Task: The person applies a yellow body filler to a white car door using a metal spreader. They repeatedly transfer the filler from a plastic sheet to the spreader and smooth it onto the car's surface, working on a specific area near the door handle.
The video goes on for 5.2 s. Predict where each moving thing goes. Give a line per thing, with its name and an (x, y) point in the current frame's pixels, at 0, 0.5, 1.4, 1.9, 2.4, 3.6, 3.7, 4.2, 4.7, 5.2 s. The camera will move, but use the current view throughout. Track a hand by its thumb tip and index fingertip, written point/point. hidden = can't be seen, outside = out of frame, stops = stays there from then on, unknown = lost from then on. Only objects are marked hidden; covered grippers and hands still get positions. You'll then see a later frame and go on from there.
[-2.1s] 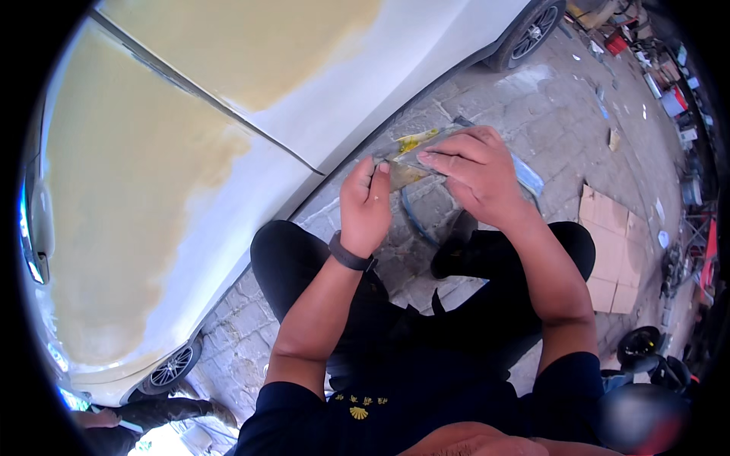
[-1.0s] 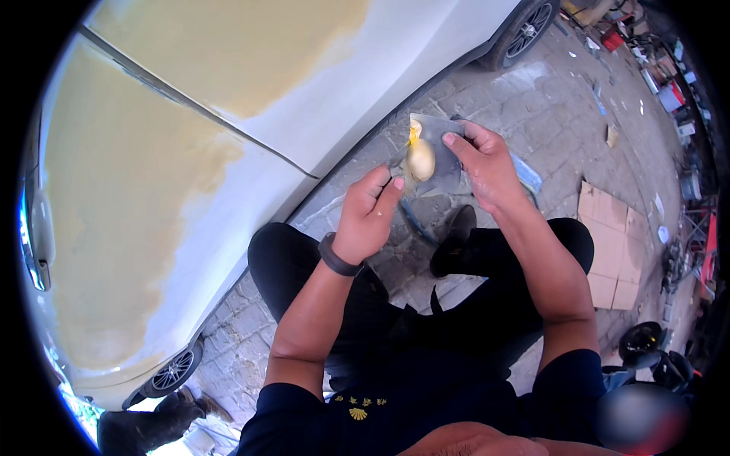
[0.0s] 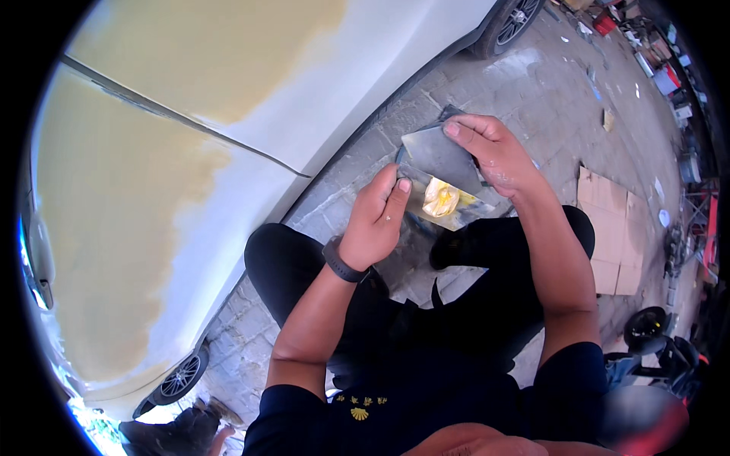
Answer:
filler-smeared metal mixing plate: (443, 202) (396, 162) (417, 154) (443, 160) (436, 170) (388, 146) (386, 144) (393, 145) (396, 151) (401, 150)
gray metal spreader: (441, 156) (422, 136) (458, 136) hidden hidden (410, 145) (403, 159) (426, 130) (411, 141) (415, 137)
left hand: (406, 181)/(403, 187) (369, 155)/(375, 145) (404, 167)/(403, 167) (425, 172)/(427, 173) (408, 152)/(405, 165) (364, 160)/(374, 155) (363, 158)/(375, 156) (373, 154)/(370, 173) (378, 159)/(370, 177) (385, 158)/(378, 179)
right hand: (449, 128)/(442, 141) (449, 133)/(439, 128) (452, 113)/(444, 116) unknown

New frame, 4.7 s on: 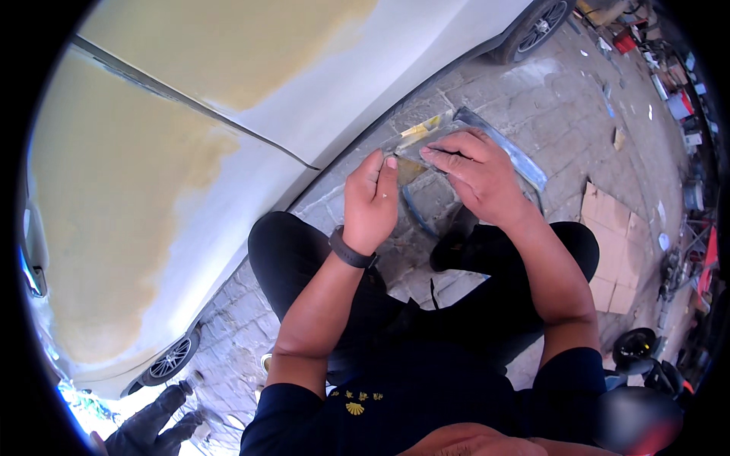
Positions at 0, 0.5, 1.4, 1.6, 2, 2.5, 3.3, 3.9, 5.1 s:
filler-smeared metal mixing plate: (412, 153) (417, 153) (418, 152) (419, 162) (449, 171) (414, 163) (419, 167) (419, 153) (432, 177)
gray metal spreader: (429, 145) (434, 142) (458, 148) (451, 150) (492, 128) (463, 150) (476, 138) (492, 115) (476, 134)
left hand: (392, 159)/(382, 177) (400, 159)/(391, 179) (398, 162)/(400, 175) (413, 170)/(410, 180) (416, 172)/(414, 180) (380, 154)/(393, 143) (386, 157)/(398, 151) (376, 150)/(386, 136) (397, 164)/(406, 156)
right hand: (454, 164)/(432, 150) (458, 164)/(438, 148) (470, 132)/(462, 132) (461, 135)/(453, 133) (510, 128)/(501, 112) (486, 160)/(480, 155) (503, 144)/(494, 136) (517, 122)/(519, 116) (485, 143)/(485, 124)

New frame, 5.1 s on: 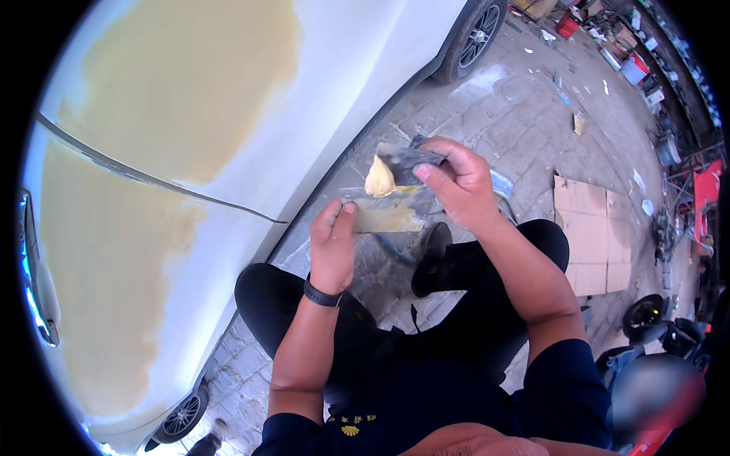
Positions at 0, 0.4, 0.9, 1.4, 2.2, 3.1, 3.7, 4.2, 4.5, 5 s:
filler-smeared metal mixing plate: (384, 211) (344, 180) (351, 176) (353, 183) (364, 187) (370, 193) (356, 179) (350, 178) (365, 187) (366, 196)
gray metal spreader: (408, 164) (424, 143) (374, 175) (370, 192) (381, 167) (398, 167) (418, 157) (416, 161) (409, 168) (394, 176)
left hand: (349, 206)/(358, 196) (318, 196)/(327, 187) (324, 198)/(334, 190) (333, 195)/(344, 203) (340, 197)/(340, 217) (346, 197)/(354, 207) (324, 196)/(331, 184) (321, 195)/(332, 183) (349, 204)/(356, 201) (357, 206)/(355, 216)
right hand: (418, 170)/(415, 153) (434, 148)/(429, 136) (394, 196)/(373, 185) (391, 209)/(370, 203) (405, 184)/(384, 171) (419, 178)/(402, 162) (431, 143)/(422, 138) (428, 142)/(422, 138) (417, 152)/(409, 151) (401, 161)/(392, 159)

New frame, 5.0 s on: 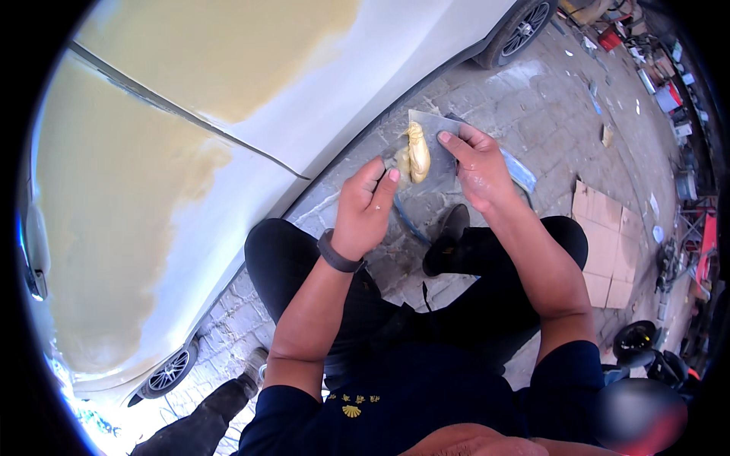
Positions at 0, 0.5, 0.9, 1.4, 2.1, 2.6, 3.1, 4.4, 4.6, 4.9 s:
filler-smeared metal mixing plate: (403, 163) (416, 174) (387, 147) (404, 170) (396, 166) (385, 143) (387, 143) (394, 152) (396, 153) (403, 166)
gray metal spreader: (433, 148) (450, 142) (476, 122) (434, 139) (453, 151) (414, 148) (410, 160) (412, 143) (411, 143) (427, 145)
left hand: (393, 172)/(388, 182) (379, 164)/(393, 161) (340, 156)/(349, 146) (402, 187)/(399, 192) (358, 157)/(371, 151) (357, 157)/(370, 151) (361, 154)/(373, 163) (370, 160)/(368, 173) (373, 160)/(371, 171) (369, 158)/(378, 161)
right hand: (443, 134)/(433, 131) (463, 152)/(454, 137) (493, 109)/(483, 103) (444, 132)/(436, 125) (462, 149)/(460, 146) (423, 177)/(403, 161) (425, 181)/(403, 169) (433, 159)/(414, 146) (430, 164)/(409, 150) (444, 154)/(426, 144)

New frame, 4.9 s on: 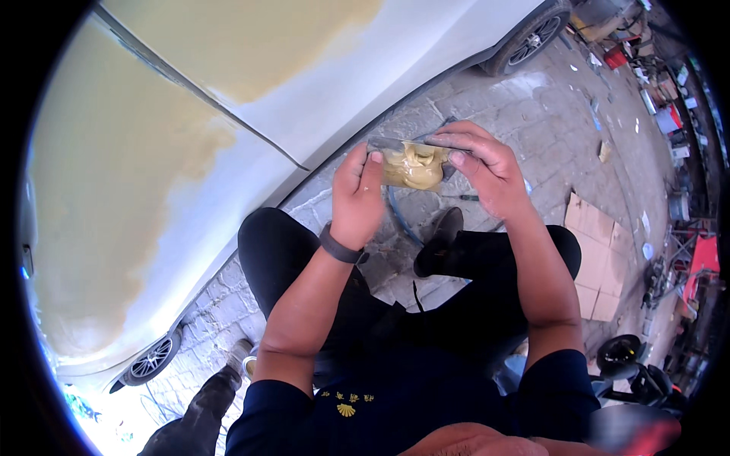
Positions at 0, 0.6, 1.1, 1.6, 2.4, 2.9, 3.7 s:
filler-smeared metal mixing plate: (408, 164) (397, 145) (432, 172) (409, 157) (412, 150) (441, 167) (387, 139)
gray metal spreader: (437, 145) (449, 139) (473, 124) (472, 151) (456, 132) (506, 117) (470, 138)
left hand: (375, 153)/(383, 156) (372, 151)/(374, 167) (406, 171)/(397, 186) (369, 150)/(380, 143) (395, 160)/(388, 178) (404, 161)/(401, 179) (351, 144)/(363, 138)
right hand: (452, 154)/(435, 144) (459, 130)/(450, 128) (488, 126)/(480, 115) (489, 147)/(478, 137) (475, 124)/(467, 122) (519, 124)/(513, 106) (486, 126)/(481, 135)

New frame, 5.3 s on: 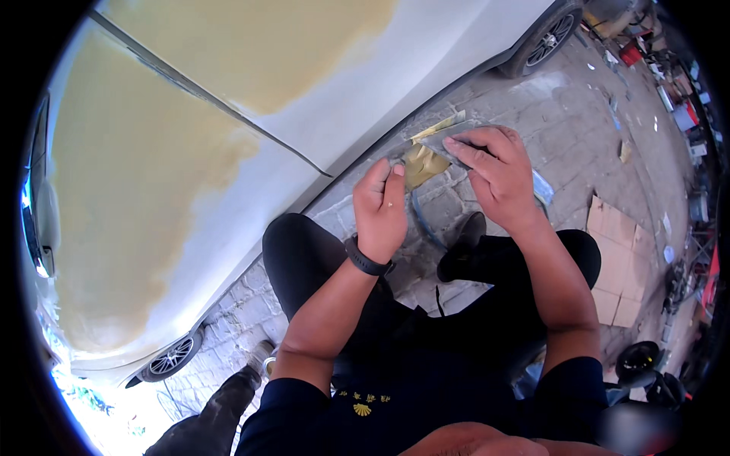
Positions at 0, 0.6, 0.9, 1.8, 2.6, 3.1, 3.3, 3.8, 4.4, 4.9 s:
filler-smeared metal mixing plate: (424, 156) (425, 161) (426, 175) (446, 136) (424, 157) (426, 166) (434, 170) (434, 176) (427, 169) (439, 182)
gray metal spreader: (449, 140) (439, 147) (457, 158) (469, 150) (489, 155) (461, 154) (460, 151) (463, 151) (458, 153) (459, 146)
left hand: (398, 168)/(389, 189) (402, 172)/(395, 193) (399, 166)/(408, 177) (430, 182)/(439, 151) (384, 160)/(396, 151) (415, 174)/(414, 186) (436, 187)/(431, 197) (397, 163)/(410, 165) (423, 180)/(420, 185) (399, 169)/(411, 166)
right hand: (462, 171)/(441, 155) (463, 170)/(443, 154) (478, 168)/(461, 151) (487, 132)/(478, 128) (500, 147)/(491, 144) (473, 140)/(463, 137) (477, 134)/(467, 130) (482, 158)/(475, 148) (471, 138)/(461, 133) (480, 155)/(472, 149)

